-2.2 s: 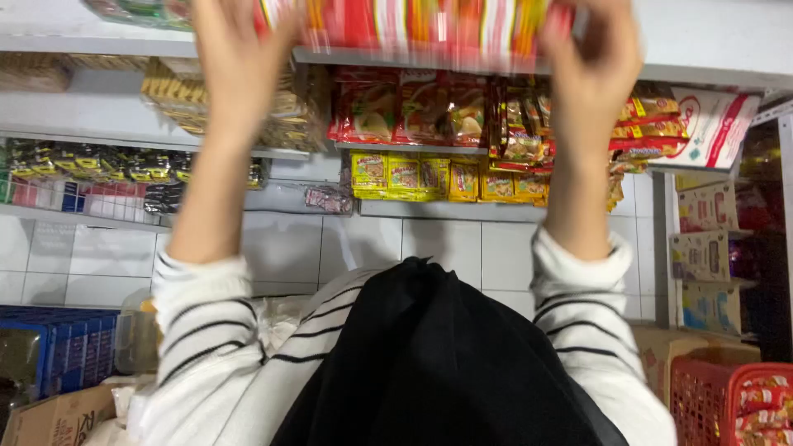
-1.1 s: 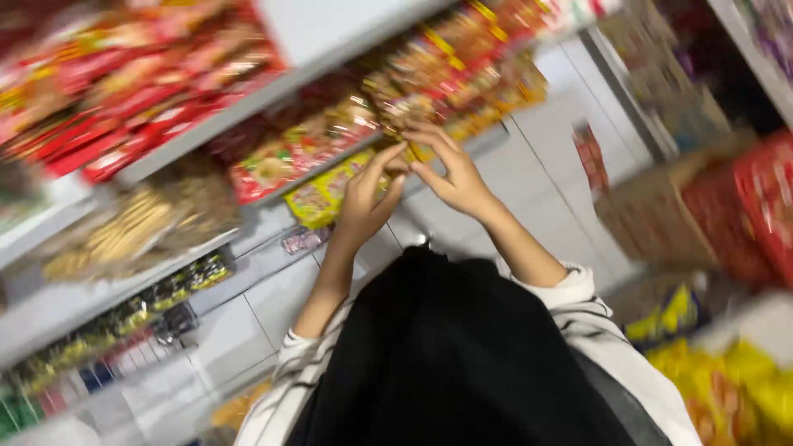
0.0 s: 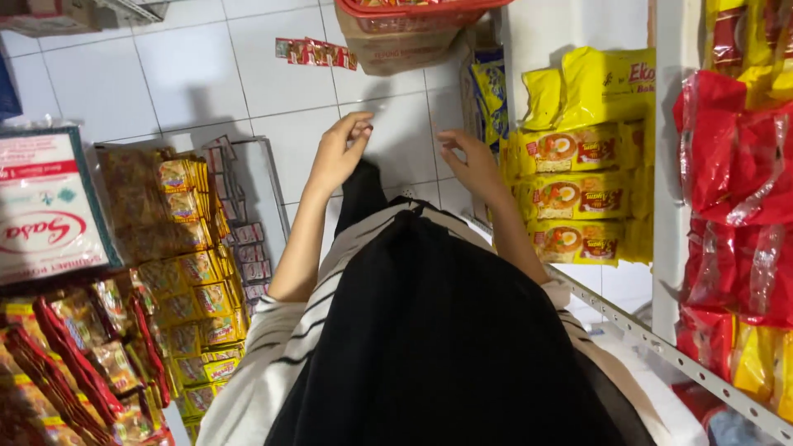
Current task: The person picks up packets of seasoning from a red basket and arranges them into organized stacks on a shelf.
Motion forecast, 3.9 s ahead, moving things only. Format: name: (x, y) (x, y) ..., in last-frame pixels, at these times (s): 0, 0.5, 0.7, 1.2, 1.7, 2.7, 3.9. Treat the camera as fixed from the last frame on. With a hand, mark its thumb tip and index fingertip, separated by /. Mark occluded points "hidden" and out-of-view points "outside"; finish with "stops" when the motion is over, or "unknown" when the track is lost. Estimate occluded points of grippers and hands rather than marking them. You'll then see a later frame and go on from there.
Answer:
red Royco seasoning packet strip: hidden outside outside outside outside outside (400, 31)
left hand: (367, 133)/(370, 116) (388, 12)/(390, 4) outside outside outside outside (396, 46)/(420, 44)
right hand: (440, 151)/(436, 134) (418, 40)/(421, 21) outside outside outside outside outside

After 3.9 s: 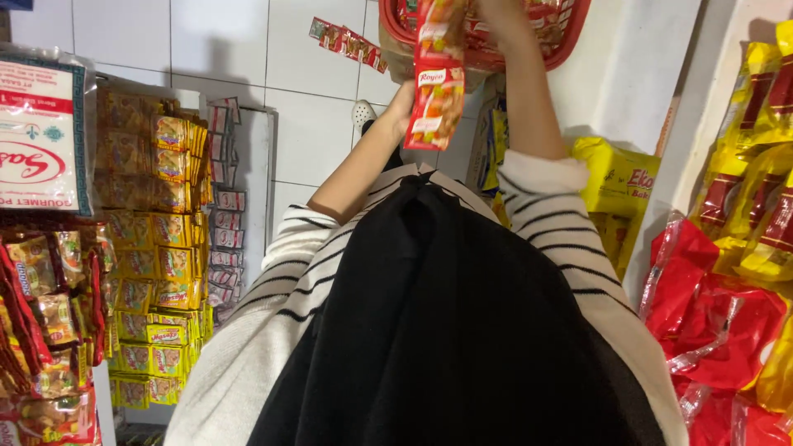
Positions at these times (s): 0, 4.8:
red Royco seasoning packet strip: (439, 72) (236, 169)
right hand: (458, 18)/(467, 3) (209, 129)/(201, 99)

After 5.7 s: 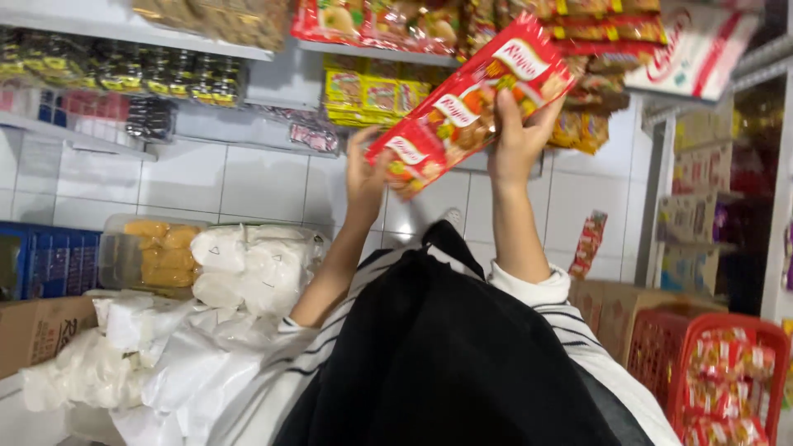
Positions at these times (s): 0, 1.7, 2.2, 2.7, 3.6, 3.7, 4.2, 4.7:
red Royco seasoning packet strip: hidden hidden hidden hidden (740, 371) (740, 371) (731, 363) (770, 376)

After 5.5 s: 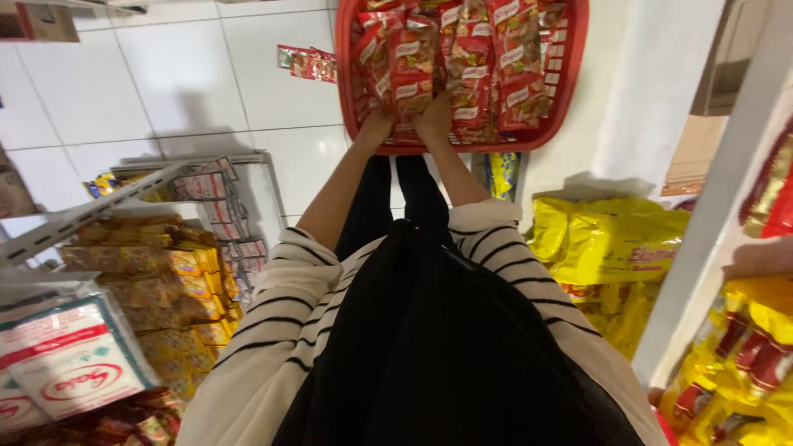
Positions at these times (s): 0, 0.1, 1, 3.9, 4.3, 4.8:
red Royco seasoning packet strip: (411, 68) (411, 84) (297, 230) outside outside hidden
left hand: (397, 109)/(395, 104) (396, 109)/(398, 114) (269, 228)/(272, 181) outside outside outside
right hand: (406, 106)/(439, 82) (405, 98)/(437, 77) (245, 256)/(199, 220) outside outside outside

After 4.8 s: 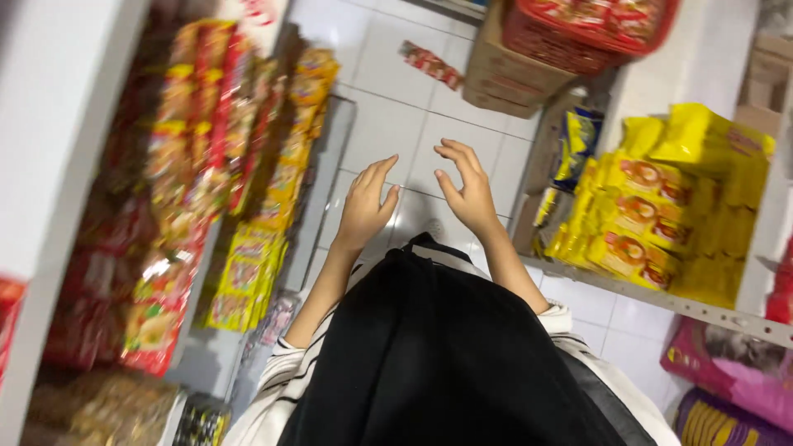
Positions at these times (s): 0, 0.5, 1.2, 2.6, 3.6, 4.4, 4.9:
red Royco seasoning packet strip: hidden hidden outside outside (416, 27) (160, 331) hidden
left hand: (396, 188)/(394, 157) (534, 131)/(544, 105) (550, 27)/(550, 14) outside (383, 43)/outside (201, 360)/(147, 371) unknown
right hand: (437, 172)/(435, 148) (576, 145)/(582, 126) (573, 31)/(575, 19) outside (458, 100)/(433, 45) (150, 347)/(122, 333) unknown

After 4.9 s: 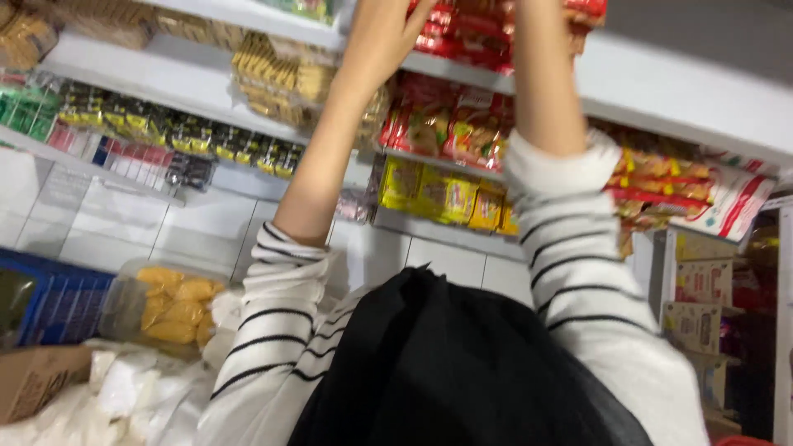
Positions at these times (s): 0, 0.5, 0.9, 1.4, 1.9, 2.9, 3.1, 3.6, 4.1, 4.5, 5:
red Royco seasoning packet strip: hidden hidden hidden hidden hidden outside outside outside outside outside (732, 374)

